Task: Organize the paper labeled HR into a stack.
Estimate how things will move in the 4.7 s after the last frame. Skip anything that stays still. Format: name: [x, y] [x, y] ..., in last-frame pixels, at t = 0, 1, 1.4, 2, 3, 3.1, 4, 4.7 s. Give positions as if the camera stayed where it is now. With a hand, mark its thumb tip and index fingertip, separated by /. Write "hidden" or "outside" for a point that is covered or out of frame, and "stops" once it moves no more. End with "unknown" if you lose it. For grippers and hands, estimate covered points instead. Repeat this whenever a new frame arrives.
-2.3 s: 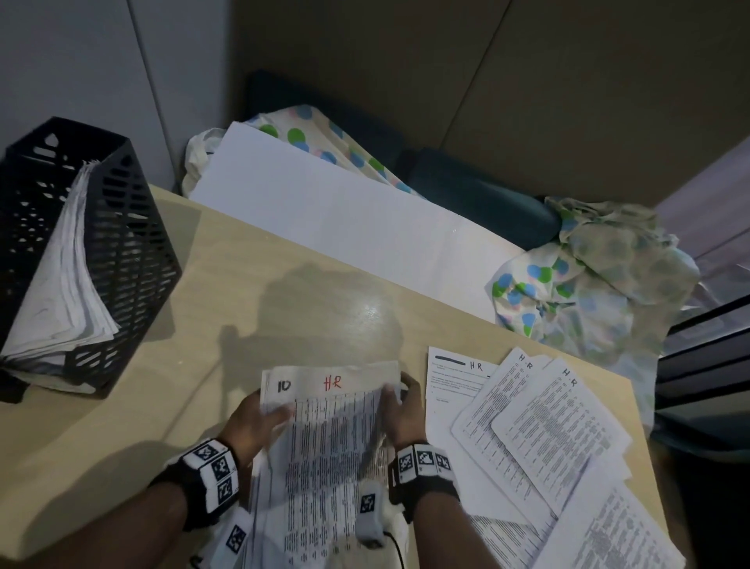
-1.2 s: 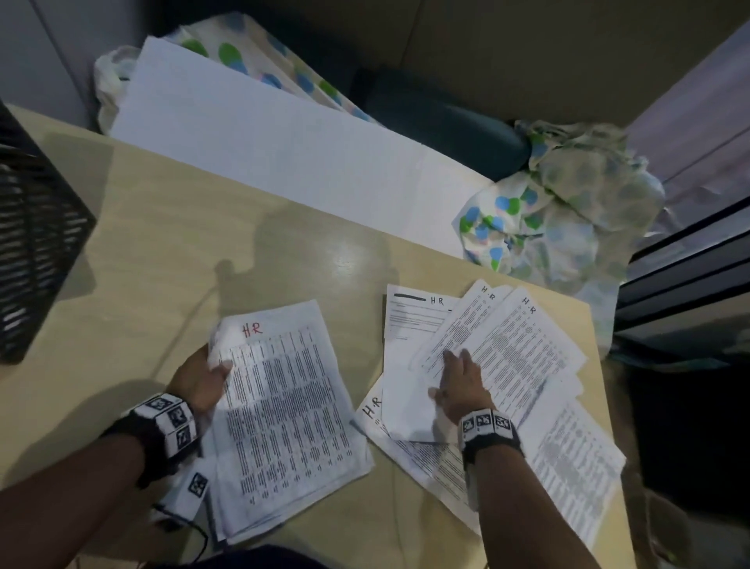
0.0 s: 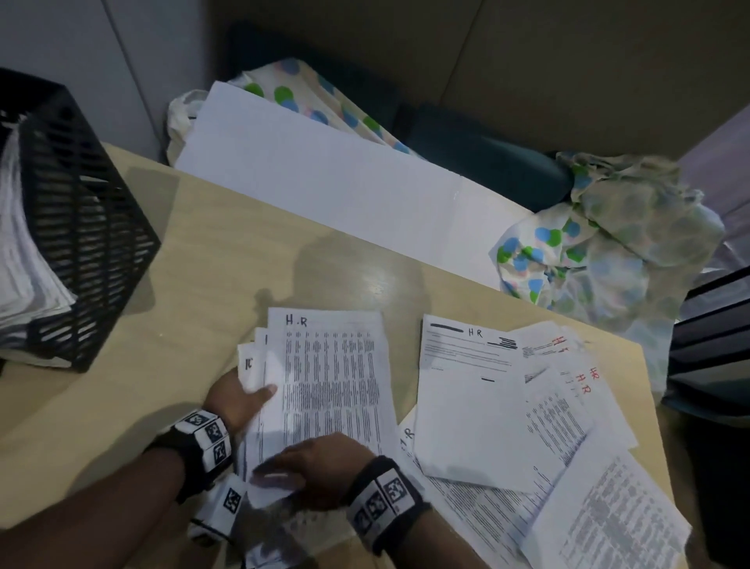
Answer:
thick stack of HR papers: [307, 446] [290, 451] [293, 453] [297, 458] [294, 447] [290, 446] [282, 447] [291, 440]
table sheets marked HR in black: [328, 393] [284, 440] [290, 442] [299, 452] [295, 443] [292, 435] hidden hidden
letter marked HR with blacked-out header: [472, 401] [472, 401] [472, 401] [451, 405] [430, 386] [444, 365] [346, 375] [330, 406]
left hand: [276, 382]/[268, 374] [272, 361]/[266, 328] [278, 383]/[273, 356] [272, 401]/[268, 381] [261, 396]/[263, 378] [253, 391]/[257, 373] [252, 389]/[258, 361] [259, 382]/[257, 356]
right hand: [278, 494]/[262, 463] [345, 368]/[345, 349] [358, 355]/[358, 348] [476, 450]/[513, 432] [482, 405]/[486, 404] [492, 379]/[494, 379] [414, 382]/[408, 396] [403, 400]/[393, 402]

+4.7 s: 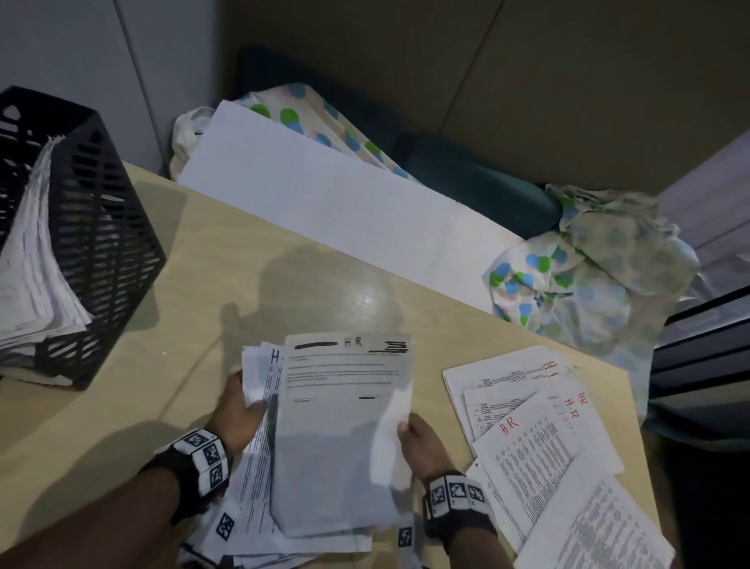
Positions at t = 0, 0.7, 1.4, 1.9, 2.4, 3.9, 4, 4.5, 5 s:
thick stack of HR papers: [293, 463] [304, 476] [329, 473] [326, 494] [329, 489] [285, 496] [283, 494] [270, 483] [265, 468]
letter marked HR with blacked-out header: [342, 432] [322, 464] [335, 462] [333, 488] [336, 488] [268, 498] [266, 496] [262, 478] [256, 458]
table sheets marked HR in red: [527, 460] [527, 460] [527, 460] [527, 460] [552, 462] [355, 455] [357, 454] [379, 420] [345, 405]
left hand: [262, 403]/[261, 376] [276, 398]/[286, 379] [327, 396]/[325, 355] [319, 413]/[342, 390] [308, 430]/[316, 408] [286, 386]/[287, 378] [297, 405]/[286, 379] [264, 388]/[255, 384] [228, 376]/[235, 376]
right hand: [404, 423]/[394, 425] [401, 401]/[403, 389] [385, 410]/[412, 372] [378, 407]/[378, 396] [484, 481]/[486, 447] [399, 416]/[410, 392] [405, 408]/[405, 399] [436, 371]/[431, 368] [411, 375]/[407, 372]

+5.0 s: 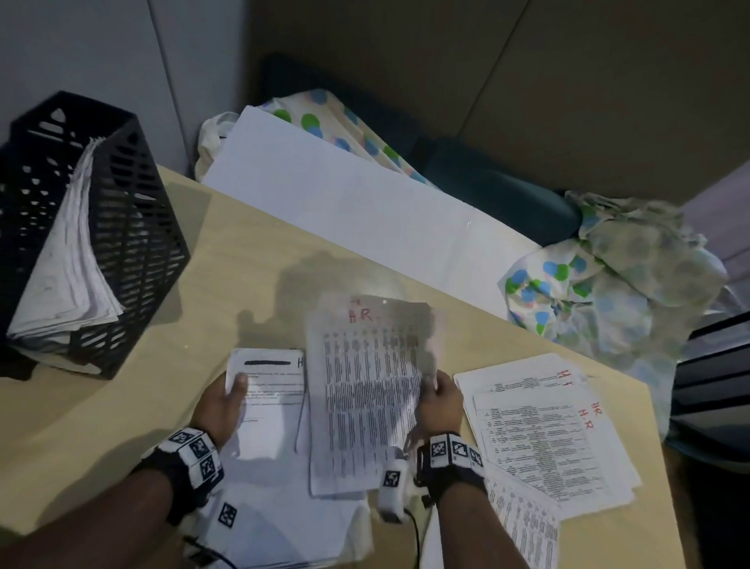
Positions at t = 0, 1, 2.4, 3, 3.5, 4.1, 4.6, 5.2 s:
thick stack of HR papers: [279, 463] [339, 494] [324, 497] [328, 480] [333, 476] [326, 485] [324, 484] [321, 477]
table sheets marked HR in red: [367, 397] [366, 475] [328, 515] [312, 498] hidden hidden hidden hidden
single table sheet marked HR in red: [516, 522] [482, 560] [373, 419] [369, 430] [347, 458] [333, 477] [331, 479] [325, 477]
left hand: [247, 371]/[252, 372] [337, 393]/[318, 375] [315, 401]/[302, 373] [303, 371]/[307, 361] [323, 383]/[322, 350] [323, 389]/[335, 370] [330, 393]/[335, 372] [312, 422]/[311, 406]
right hand: [425, 378]/[421, 375] [523, 520]/[529, 521] [473, 424]/[494, 414] [431, 411]/[438, 399] [408, 404]/[428, 387] [390, 403]/[412, 365] [383, 411]/[399, 397] [499, 466]/[498, 429]

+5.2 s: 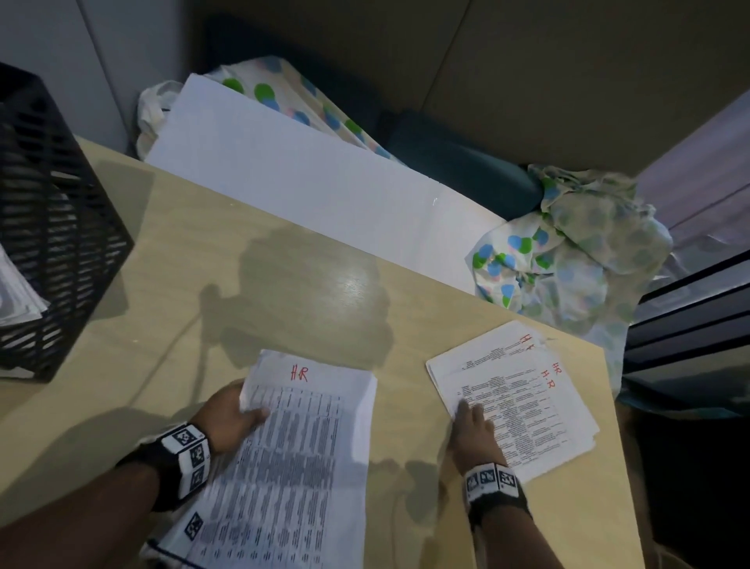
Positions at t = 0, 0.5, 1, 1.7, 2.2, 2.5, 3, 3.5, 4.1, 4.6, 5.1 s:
thick stack of HR papers: [291, 463] [286, 430] [275, 435] [275, 434] [273, 436] [255, 443] [257, 456] [253, 462] [266, 465] stops
single table sheet marked HR in red: [293, 463] [288, 428] [277, 432] [278, 431] [275, 434] [255, 441] hidden hidden hidden hidden hidden
table sheets marked H-R in red: [521, 417] [482, 454] [455, 482] [423, 478] [450, 444] [375, 428] [265, 444] [247, 458] [262, 466] [268, 471] [271, 469]
worn printed sheets marked HR in red: [490, 354] [418, 419] [403, 438] [459, 383] [439, 444] [439, 444] [439, 444] [439, 444] [426, 452] [424, 476] [430, 469]
left hand: [278, 409]/[277, 393] [250, 372]/[249, 357] [238, 377]/[236, 363] [238, 376]/[235, 365] [234, 377]/[234, 366] [230, 385]/[234, 372] [226, 392]/[229, 355] [236, 376]/[230, 347] [240, 399]/[243, 382] stops
right hand: [467, 435]/[466, 401] [438, 447]/[440, 442] [490, 484]/[506, 475] [447, 459]/[485, 445] [505, 425]/[501, 426] [435, 379]/[426, 396] [334, 389]/[340, 369] [308, 371]/[323, 338] [431, 426]/[469, 418] [462, 471]/[467, 469] [470, 475]/[488, 463]

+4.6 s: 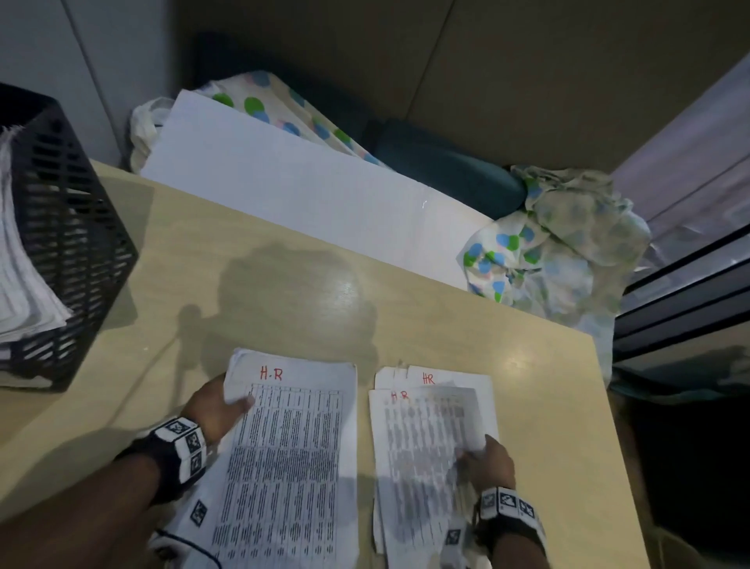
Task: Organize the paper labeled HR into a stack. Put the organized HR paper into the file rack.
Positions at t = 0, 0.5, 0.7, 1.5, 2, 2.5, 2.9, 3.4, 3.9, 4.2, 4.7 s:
thick stack of HR papers: [281, 463] [284, 464] [284, 465] [281, 465] [274, 449] [279, 446] [270, 457] [268, 454] [279, 455] [294, 347] [305, 363]
table sheets marked H-R in red: [285, 463] [286, 462] [286, 463] [285, 461] [277, 446] hidden hidden hidden hidden hidden hidden
worn printed sheets marked HR in red: [431, 463] [436, 457] [444, 452] [408, 440] [401, 359] [281, 413] [263, 447] [260, 446] [271, 451] [273, 353] [291, 378]
left hand: [251, 399]/[250, 380] [249, 401]/[248, 383] [249, 400]/[249, 382] [251, 400]/[249, 381] [239, 367]/[239, 362] [250, 376]/[243, 354] [254, 380]/[247, 335] [256, 373]/[247, 349] [259, 379]/[260, 366] [252, 317]/[250, 301] [253, 357]/[252, 342]
right hand: [466, 457]/[472, 455] [474, 461]/[490, 450] [485, 441]/[490, 445] [436, 423]/[448, 430] [430, 338]/[433, 342] [334, 350]/[352, 359] [317, 367]/[323, 366] [313, 369]/[321, 361] [330, 370]/[350, 374] [371, 294]/[383, 288] [356, 349]/[368, 346]

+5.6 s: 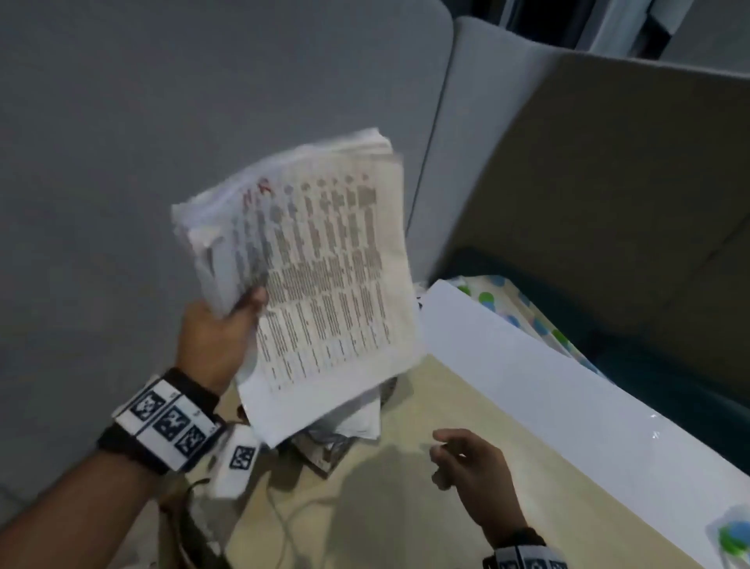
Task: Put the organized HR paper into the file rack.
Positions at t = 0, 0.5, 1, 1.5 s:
thick stack of HR papers: [311, 282] [315, 295] [324, 327] [303, 330]
worn printed sheets marked HR in red: [319, 284] [317, 295] [324, 327] [306, 330]
left hand: [272, 296]/[268, 307] [269, 301]/[278, 291] [302, 342]/[300, 342] [310, 369]/[276, 318]
right hand: [438, 453]/[438, 446] [402, 324]/[429, 300] [393, 333]/[410, 304] [392, 335]/[405, 307]

